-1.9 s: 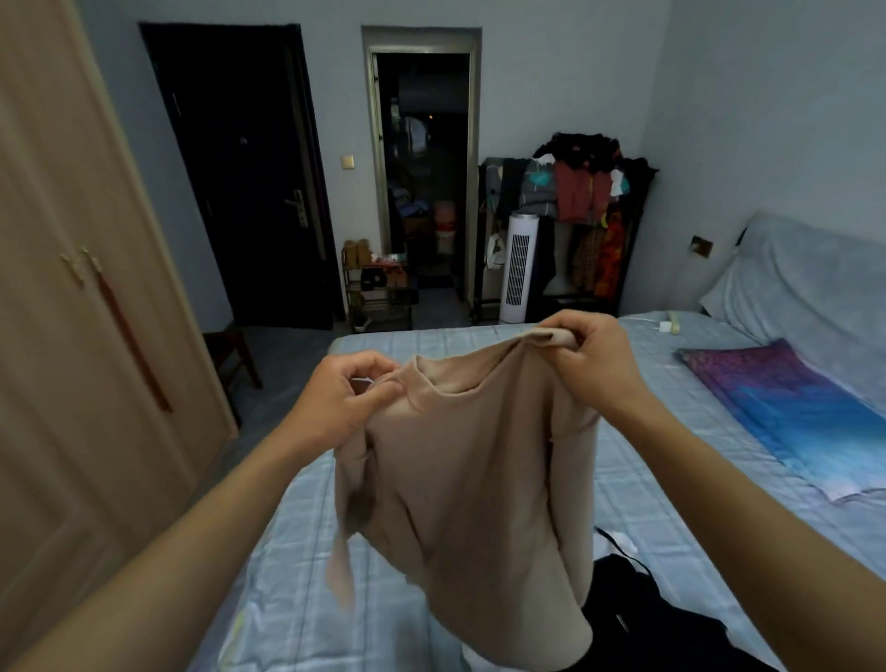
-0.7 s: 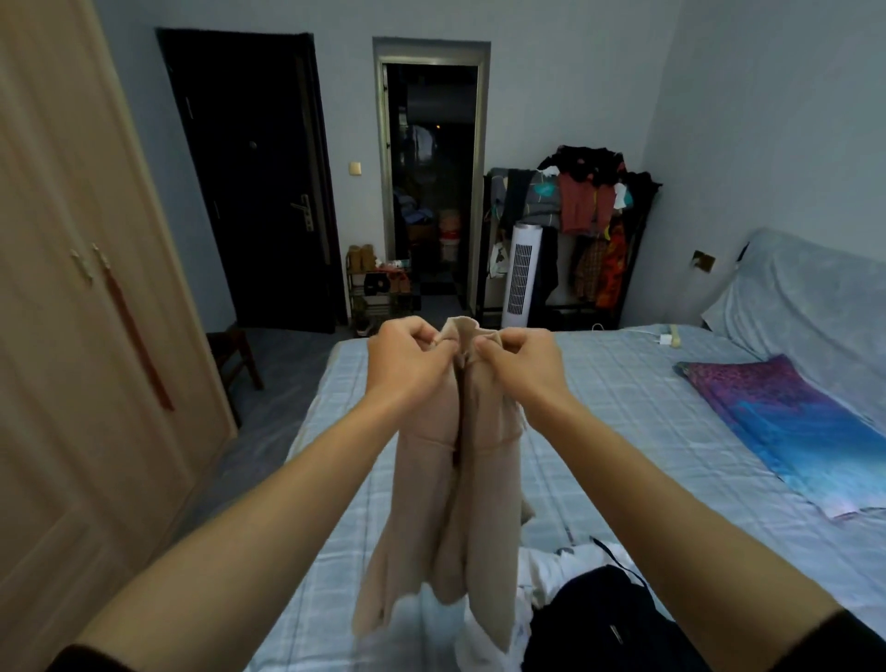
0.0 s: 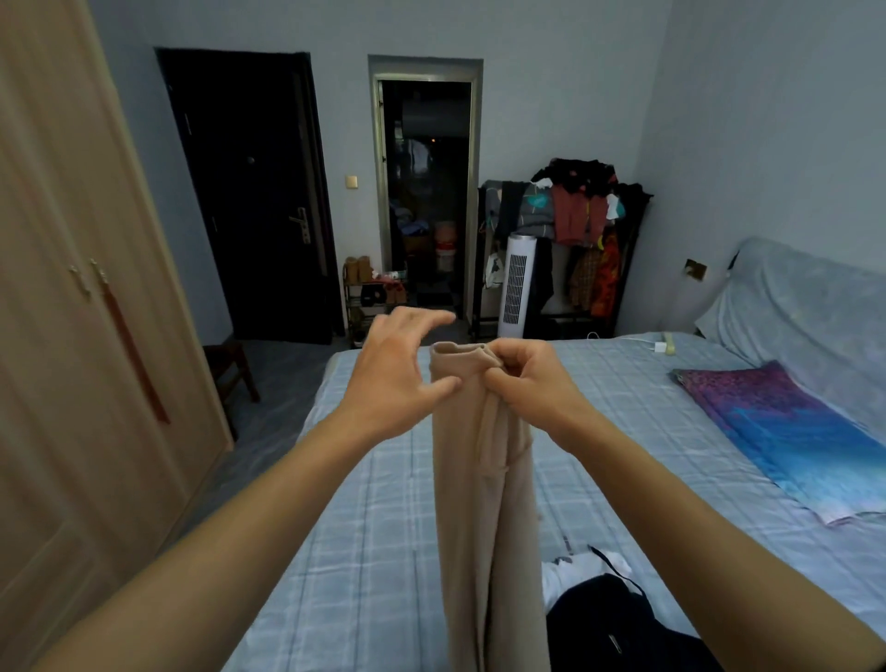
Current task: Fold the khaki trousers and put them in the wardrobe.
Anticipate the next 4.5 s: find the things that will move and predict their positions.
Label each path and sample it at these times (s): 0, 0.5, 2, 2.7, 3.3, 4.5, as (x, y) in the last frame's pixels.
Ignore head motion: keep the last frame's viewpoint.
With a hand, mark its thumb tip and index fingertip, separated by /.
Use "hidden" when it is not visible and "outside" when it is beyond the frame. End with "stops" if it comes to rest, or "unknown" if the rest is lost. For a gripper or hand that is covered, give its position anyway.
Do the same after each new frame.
khaki garment: (485, 506) (460, 530) (447, 443) (391, 483) (473, 426) (410, 504)
left hand: (459, 379)/(455, 323) (464, 384)/(475, 367) (425, 293)/(430, 284) (379, 302)/(385, 292) (403, 282)/(409, 272) (356, 362)/(360, 365)
right hand: (488, 374)/(469, 372) (484, 383)/(475, 365) (511, 459)/(524, 449) (454, 475)/(458, 484) (574, 428)/(573, 430) (552, 494)/(558, 496)

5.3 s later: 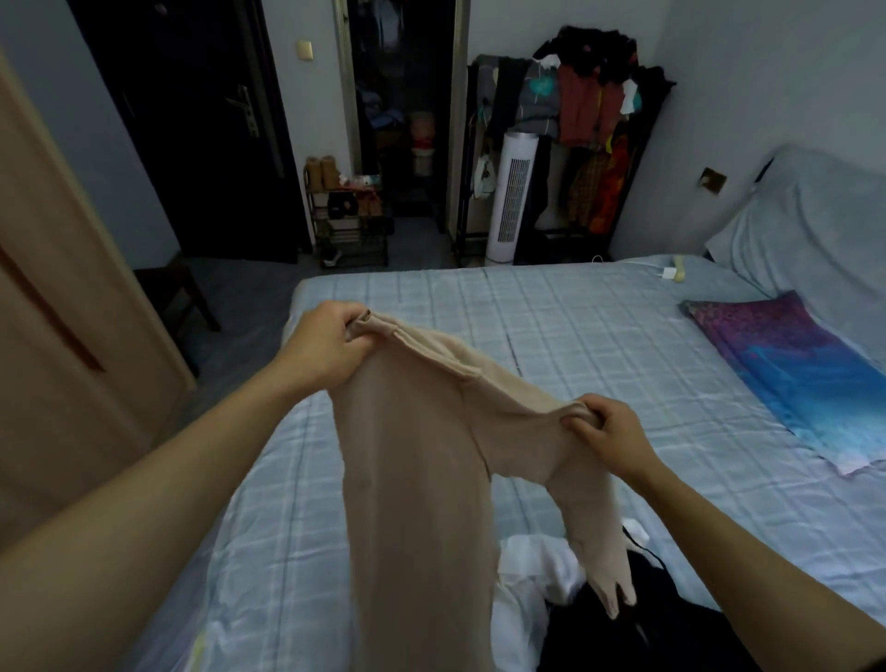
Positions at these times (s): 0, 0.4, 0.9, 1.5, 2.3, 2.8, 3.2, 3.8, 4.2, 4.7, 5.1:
khaki garment: (436, 471) (444, 318) (436, 480) outside outside outside outside (476, 661) (475, 670) outside outside
left hand: (380, 335)/(365, 347) (369, 247)/(376, 248) (342, 501)/(359, 498) outside outside (500, 631)/(504, 617) (507, 579)/(522, 572) (524, 537)/(533, 547) (517, 557)/(532, 538) (539, 570)/(536, 564) (552, 554)/(549, 551)
right hand: (569, 424)/(568, 426) (549, 300)/(543, 296) (540, 472)/(531, 467) outside outside (562, 591)/(577, 575) (561, 562)/(559, 566) (543, 582)/(543, 570) (547, 579)/(548, 576) (554, 567)/(557, 569) (569, 548)/(579, 540)

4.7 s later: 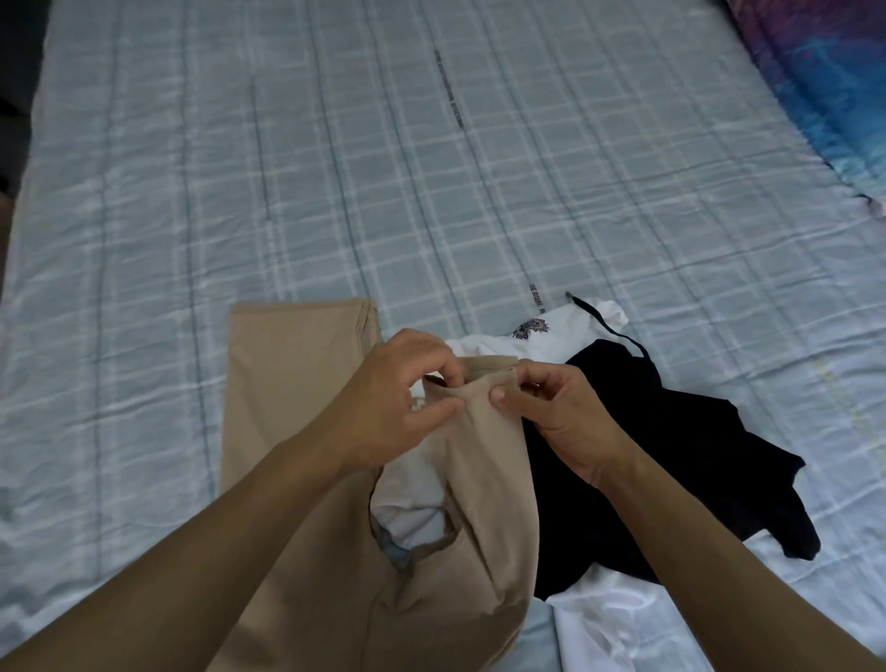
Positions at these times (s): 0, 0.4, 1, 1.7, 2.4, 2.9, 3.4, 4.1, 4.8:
khaki garment: (357, 561) (366, 578) (347, 558) (278, 455) (325, 500) (325, 500) (325, 500) (297, 547) outside
left hand: (463, 402)/(457, 393) (487, 372)/(482, 368) (420, 351)/(441, 340) (209, 289)/(212, 282) (286, 398)/(275, 358) outside/(283, 609) outside outside outside
right hand: (490, 393)/(495, 394) (519, 358)/(536, 344) (486, 323)/(466, 314) (246, 322)/(280, 316) (295, 391)/(306, 344) (325, 643)/(327, 564) outside outside outside

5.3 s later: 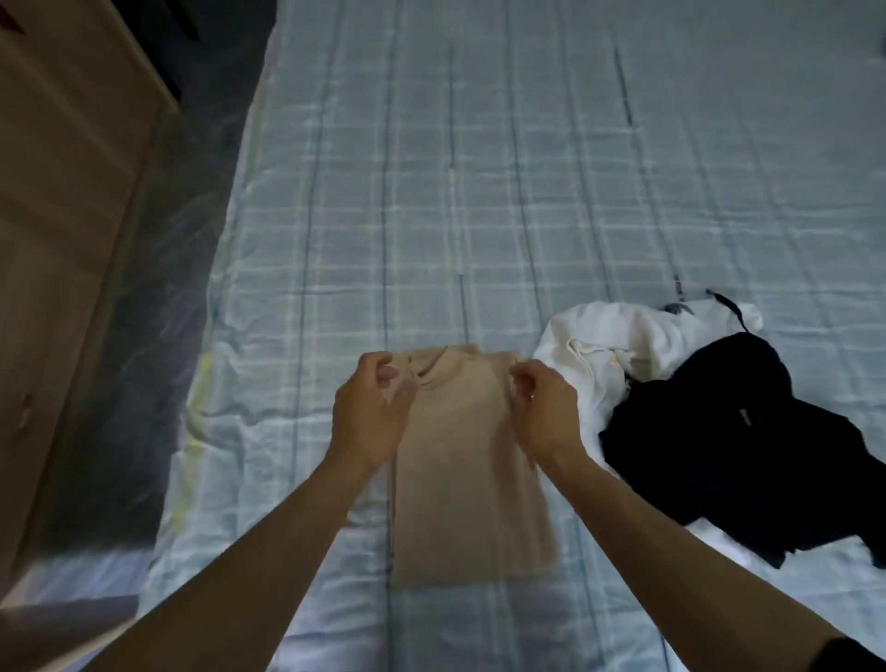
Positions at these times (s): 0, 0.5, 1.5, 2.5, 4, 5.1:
left hand: (414, 379)/(398, 360) (447, 444)/(442, 399) (427, 568)/(438, 532) (450, 469)/(433, 426) (419, 519)/(436, 473) unknown
right hand: (516, 390)/(506, 375) (453, 468)/(461, 416) (501, 564)/(485, 524) (457, 461)/(464, 415) (495, 488)/(474, 457) unknown

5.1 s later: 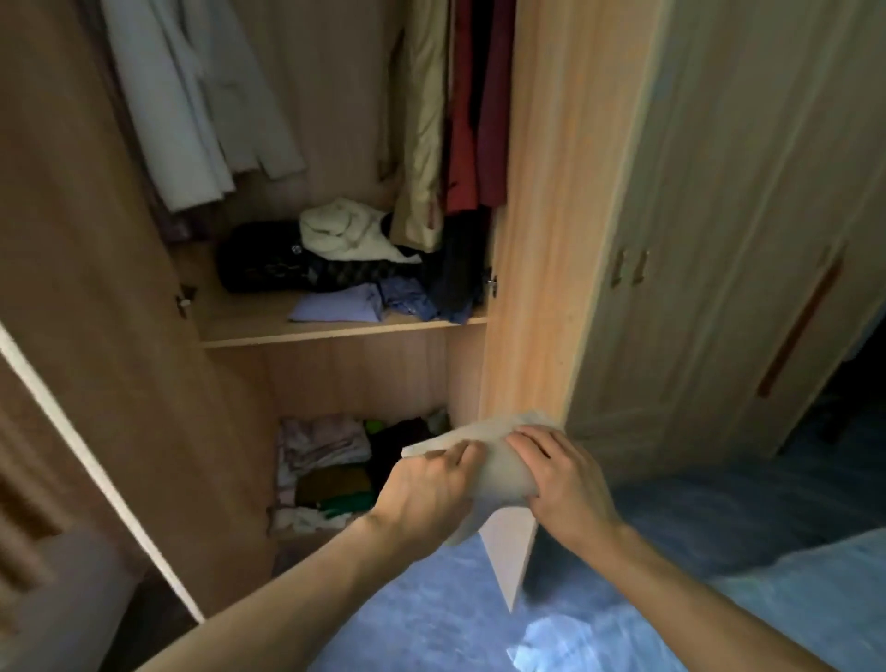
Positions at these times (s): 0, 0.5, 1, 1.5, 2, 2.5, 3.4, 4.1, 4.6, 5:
khaki garment: (491, 468) (324, 427) (332, 345) (296, 290) (276, 269) (278, 271) (255, 299) stops
left hand: (457, 510)/(470, 460) (261, 495)/(288, 445) (293, 380)/(305, 346) (261, 304)/(274, 285) (249, 277)/(259, 268) (257, 281)/(270, 273) (240, 318)/(255, 300) (275, 309)/(288, 301) (263, 312)/(274, 293) (282, 304)/(275, 288)
right hand: (534, 510)/(513, 447) (355, 454)/(340, 408) (356, 370)/(342, 332) (328, 294)/(306, 271) (297, 273)/(279, 253) (294, 285)/(285, 266) (272, 314)/(267, 290) (307, 301)/(307, 292) (322, 315)/(320, 297) (323, 299)/(330, 286)

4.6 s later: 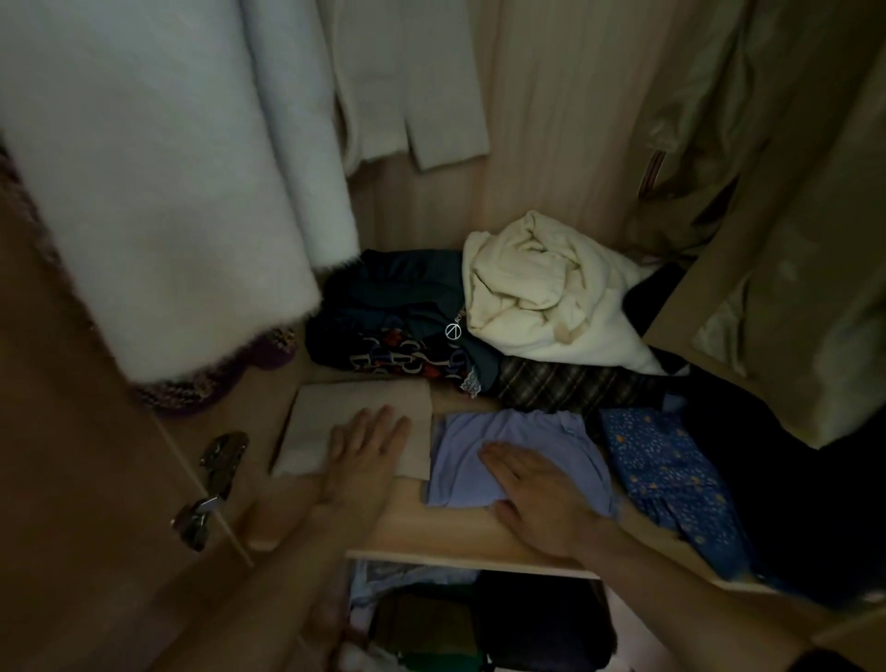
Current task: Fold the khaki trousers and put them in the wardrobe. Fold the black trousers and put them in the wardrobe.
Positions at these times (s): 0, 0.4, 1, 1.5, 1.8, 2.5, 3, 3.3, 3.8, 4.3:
left hand: (376, 466)/(402, 417) (419, 476)/(409, 424) (603, 642)/(585, 553) outside outside unknown
right hand: (491, 494)/(490, 444) (510, 492)/(524, 445) outside/(769, 616) outside unknown

